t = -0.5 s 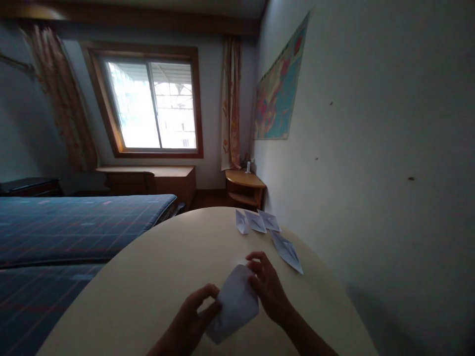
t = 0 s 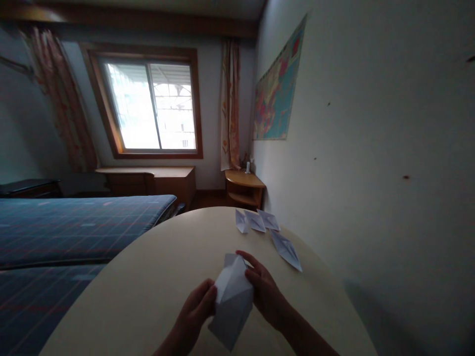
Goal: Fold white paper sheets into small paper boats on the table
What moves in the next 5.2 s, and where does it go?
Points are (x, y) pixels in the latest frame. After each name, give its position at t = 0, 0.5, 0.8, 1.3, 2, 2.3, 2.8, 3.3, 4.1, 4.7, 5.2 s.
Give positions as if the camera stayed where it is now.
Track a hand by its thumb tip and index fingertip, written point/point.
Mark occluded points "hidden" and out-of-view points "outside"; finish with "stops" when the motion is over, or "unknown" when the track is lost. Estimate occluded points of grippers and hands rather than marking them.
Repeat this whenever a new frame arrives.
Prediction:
white paper boat: (232, 299) (225, 292) (227, 278) (209, 284) (218, 283) (213, 277) (215, 275) (203, 267) (213, 289) (201, 307) (206, 303)
left hand: (219, 290)/(219, 302) (213, 287)/(217, 288) (211, 283)/(215, 271) (204, 284)/(203, 276) (199, 272)/(195, 270) (196, 271)/(193, 276) (196, 273)/(193, 287) (180, 264)/(185, 263) (194, 271)/(198, 264) (166, 267)/(164, 261) (213, 315)/(218, 288)
right hand: (245, 273)/(236, 254) (226, 310)/(221, 279) (228, 302)/(221, 291) (231, 299)/(218, 286) (237, 271)/(240, 273) (239, 280)/(236, 275) (244, 267)/(241, 272) (254, 260)/(250, 265) (242, 266)/(240, 267) (238, 309)/(231, 279) (274, 257)/(272, 251)

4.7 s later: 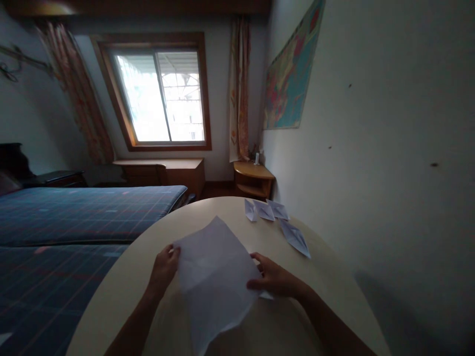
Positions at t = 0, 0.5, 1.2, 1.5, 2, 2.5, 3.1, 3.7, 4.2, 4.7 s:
white paper boat: (216, 280) (219, 278) (215, 291) stops
white paper boat: (295, 238) (292, 234) (225, 258) (217, 259) (215, 262) (215, 262) (245, 264) (233, 257) (229, 249) (233, 253)
left hand: (183, 247)/(181, 242) (225, 291)/(229, 268) (226, 263)/(217, 246) (219, 258)/(213, 250) (211, 253)/(205, 252) (209, 251)/(206, 255) (226, 277)/(228, 266) (214, 257)/(214, 266) (209, 253)/(206, 267) (215, 253)/(215, 263)
right hand: (248, 285)/(242, 261) (283, 243)/(281, 238) (245, 274)/(229, 261) (240, 267)/(237, 263) (235, 276)/(231, 263) (240, 267)/(238, 270) (267, 245)/(266, 247) (257, 250)/(249, 246) (260, 245)/(256, 248) (264, 244)/(267, 241)

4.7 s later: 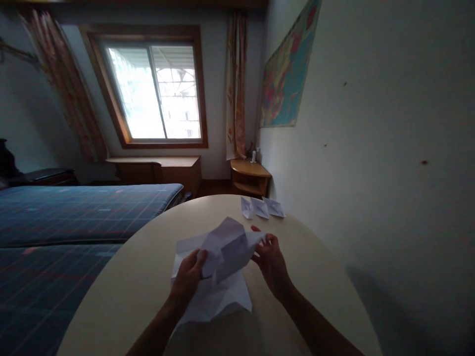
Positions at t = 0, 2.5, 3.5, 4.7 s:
white paper boat: (229, 250) (243, 272) (216, 292) (203, 290)
left hand: (210, 250)/(211, 260) (174, 224)/(175, 227) unknown
right hand: (260, 241)/(263, 238) (261, 244)/(248, 243) (211, 316)/(202, 340) (173, 355)/(185, 348)

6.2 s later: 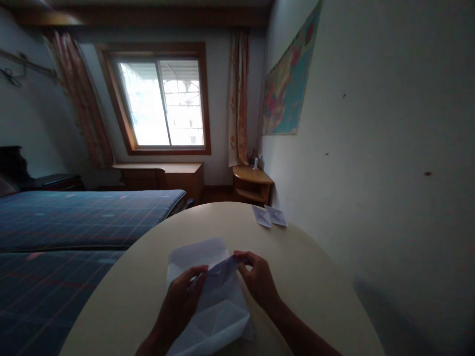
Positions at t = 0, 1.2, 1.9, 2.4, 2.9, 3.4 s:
white paper boat: (220, 273) (219, 289) (226, 304) (225, 306) (227, 305) (223, 306)
left hand: (205, 275)/(208, 271) (204, 279)/(206, 290) (212, 283)/(210, 273) (214, 287)/(221, 273) (218, 290)/(223, 303) (214, 287)/(212, 299)
right hand: (238, 263)/(231, 257) (227, 274)/(236, 248) (228, 264)/(227, 265) (232, 279)/(223, 278) (232, 271)/(230, 272) (223, 280)/(227, 271)

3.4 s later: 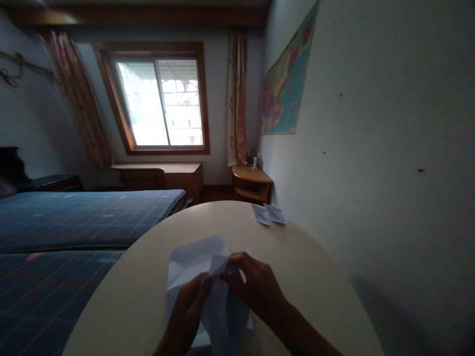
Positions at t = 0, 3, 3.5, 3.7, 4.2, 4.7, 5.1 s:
white paper boat: (225, 300) (220, 337) (212, 289) (213, 289) (209, 285) (205, 295) (205, 295)
white paper boat: (260, 215) (260, 215) (260, 215) (260, 215) (260, 215) (241, 216) (217, 258)
left hand: (215, 281)/(214, 293) (180, 228)/(179, 235) (206, 228)/(208, 229) (215, 243)/(215, 230) (217, 273)/(219, 255) (205, 259)/(201, 241) (201, 263)/(205, 254)
right hand: (225, 275)/(228, 267) (260, 288)/(240, 290) (203, 314)/(188, 336) unknown

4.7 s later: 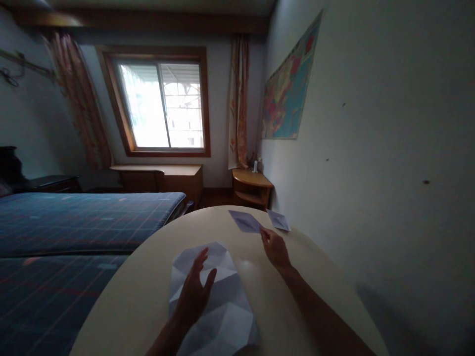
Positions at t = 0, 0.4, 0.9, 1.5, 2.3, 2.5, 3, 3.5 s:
white paper boat: (246, 222) (224, 268) (232, 277) (242, 283) (251, 286) (242, 285) (236, 278) (227, 275)
left hand: (212, 268)/(207, 249) (209, 274)/(213, 264) (214, 284)/(224, 275) (212, 273)/(208, 260) (233, 296)/(231, 300) (224, 283)/(221, 293) (220, 283)/(220, 286) (208, 265)/(207, 276)
right hand: (263, 232)/(260, 229) (243, 277)/(236, 263) (248, 275)/(241, 262) (263, 254)/(259, 261) (278, 258)/(275, 258) (272, 258)/(269, 258) (259, 264)/(254, 264) (267, 256)/(267, 259)

